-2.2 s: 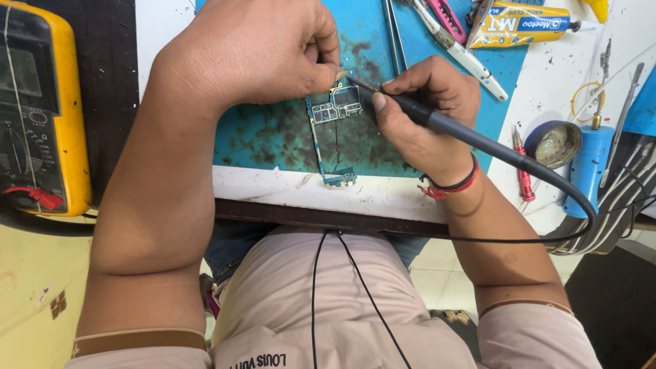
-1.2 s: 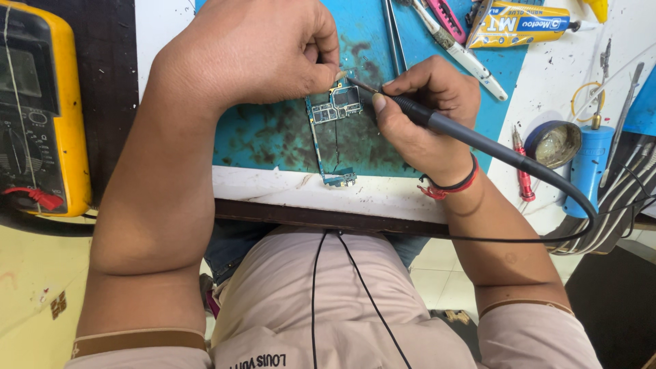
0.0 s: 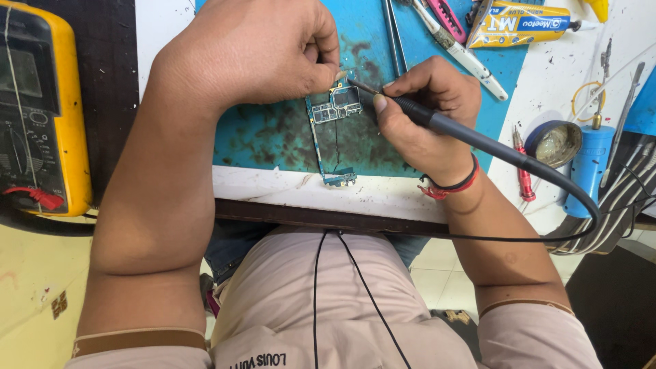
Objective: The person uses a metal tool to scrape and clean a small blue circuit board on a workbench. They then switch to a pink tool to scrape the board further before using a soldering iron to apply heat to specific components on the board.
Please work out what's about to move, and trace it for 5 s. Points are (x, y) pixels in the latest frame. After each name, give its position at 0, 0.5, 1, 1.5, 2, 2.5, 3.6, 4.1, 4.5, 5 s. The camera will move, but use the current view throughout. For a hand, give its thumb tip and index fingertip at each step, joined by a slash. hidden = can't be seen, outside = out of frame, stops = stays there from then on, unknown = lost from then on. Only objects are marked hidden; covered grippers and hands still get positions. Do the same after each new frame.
black and grey soldering iron: (451, 127) (451, 127) (450, 128) (451, 128) (451, 129) (450, 129) (449, 129) (493, 121) (502, 117) (467, 109)
left hand: (323, 72)/(323, 55) (324, 74)/(321, 55) (324, 73)/(322, 54) (324, 73)/(322, 55) (326, 74)/(323, 55) (327, 74)/(322, 57) (327, 74)/(322, 55) (320, 105)/(346, 71) (330, 106)/(307, 69) (333, 131)/(333, 81)
right hand: (381, 99)/(397, 96) (381, 99)/(397, 99) (380, 99)/(396, 98) (380, 99)/(398, 99) (380, 98)/(397, 98) (380, 99)/(397, 98) (380, 98)/(397, 95) (452, 67)/(471, 62) (459, 55)/(476, 52) (424, 47)/(447, 16)

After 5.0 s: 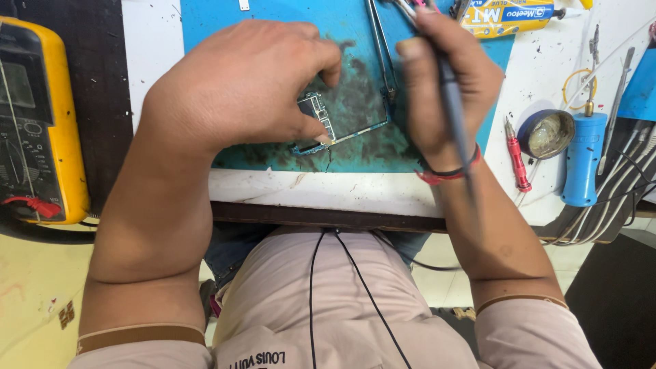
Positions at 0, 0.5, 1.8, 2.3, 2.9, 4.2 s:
small blue circuit board: (320, 118) (325, 126) (344, 46) (338, 51) stops
black and grey soldering iron: (452, 103) (425, 93) (485, 107) (455, 111) (446, 121) (443, 123)
left hand: (321, 131)/(319, 80) (314, 124)/(301, 92) (323, 89)/(318, 39) (318, 90)/(312, 37) (315, 90)/(313, 34) (316, 92)/(313, 30)
right hand: (405, 43)/(427, 10) (418, 32)/(439, 16) (428, 59)/(443, 55) (388, 87)/(404, 83) (374, 99)/(393, 99) (371, 101)/(390, 101)

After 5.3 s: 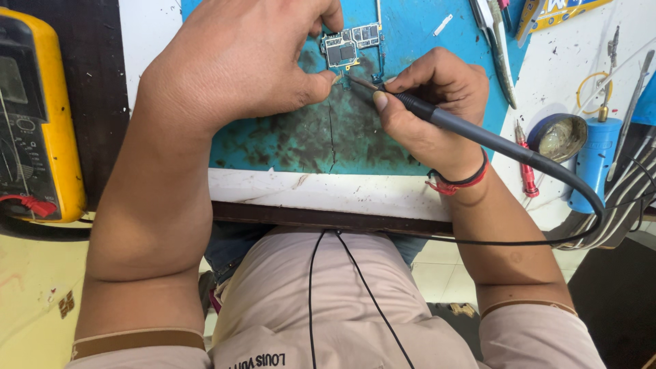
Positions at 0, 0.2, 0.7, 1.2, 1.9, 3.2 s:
right hand: (380, 98)/(399, 97) (380, 98)/(398, 97) (380, 97)/(398, 96) (379, 96)/(398, 95) (378, 96)/(396, 95) (393, 73)/(414, 67)

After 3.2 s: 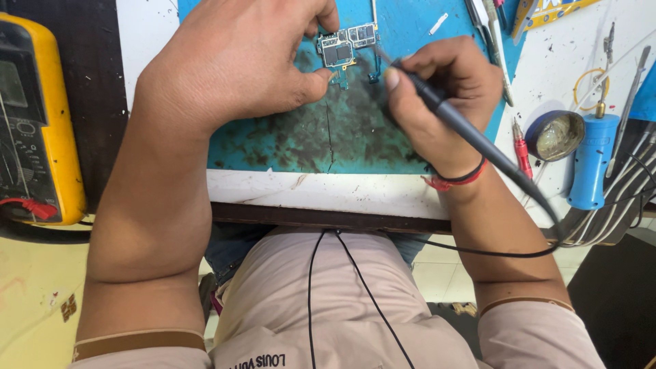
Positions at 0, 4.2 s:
black and grey soldering iron: (458, 122) (408, 98)
right hand: (390, 73)/(411, 67) (424, 12)/outside

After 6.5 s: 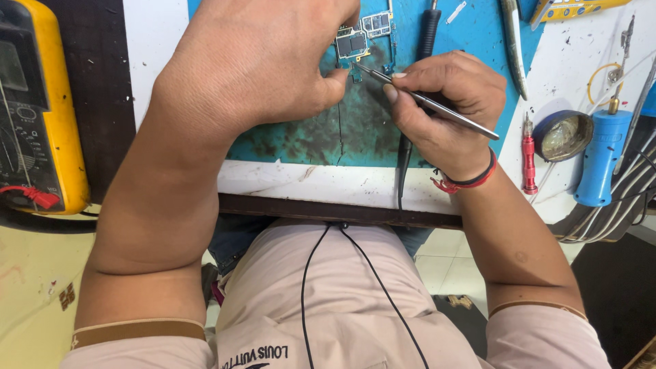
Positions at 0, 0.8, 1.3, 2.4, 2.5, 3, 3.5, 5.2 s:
small blue circuit board: (362, 36) (361, 36) (362, 36) (391, 70) (391, 70) (370, 40) (367, 41) hidden
black and grey soldering iron: (418, 87) (418, 87) (418, 87) (418, 87) (418, 87) (446, 82) (507, 104) (418, 163)
metal tweezers: (430, 103) (430, 102) (430, 107) (446, 84) (377, 10) (347, 16) (349, 18) hidden
left hand: (338, 66)/(335, 21) (338, 70)/(334, 22) (337, 69)/(334, 20) (374, 73)/(380, 60) (366, 42)/(361, 27) (359, 40)/(362, 24) (359, 44)/(361, 30) unknown
right hand: (393, 89)/(403, 83) (390, 90)/(401, 81) (391, 92)/(400, 86) (399, 96)/(450, 60) (410, 83)/(466, 50) (459, 95)/(450, 83) (471, 98)/(527, 81) (393, 134)/(406, 130)

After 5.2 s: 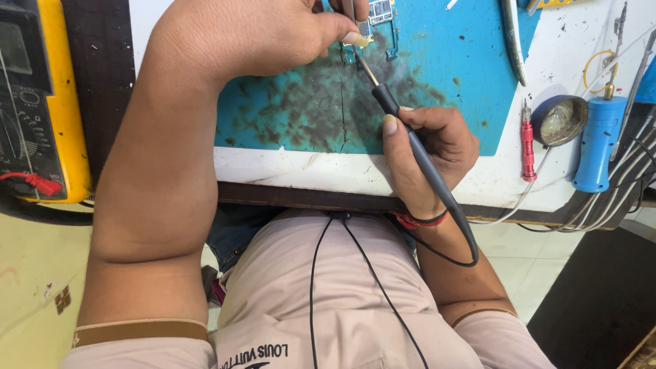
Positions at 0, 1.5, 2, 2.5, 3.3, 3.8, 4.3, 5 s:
black and grey soldering iron: (418, 152) (387, 165) (387, 163) (480, 137) hidden hidden hidden (483, 93)
metal tweezers: hidden hidden hidden hidden (483, 21) (493, 7) stops
right hand: (393, 120)/(407, 116) (369, 126)/(380, 126) (369, 127)/(382, 128) (493, 144)/(498, 112) (646, 220)/outside unknown

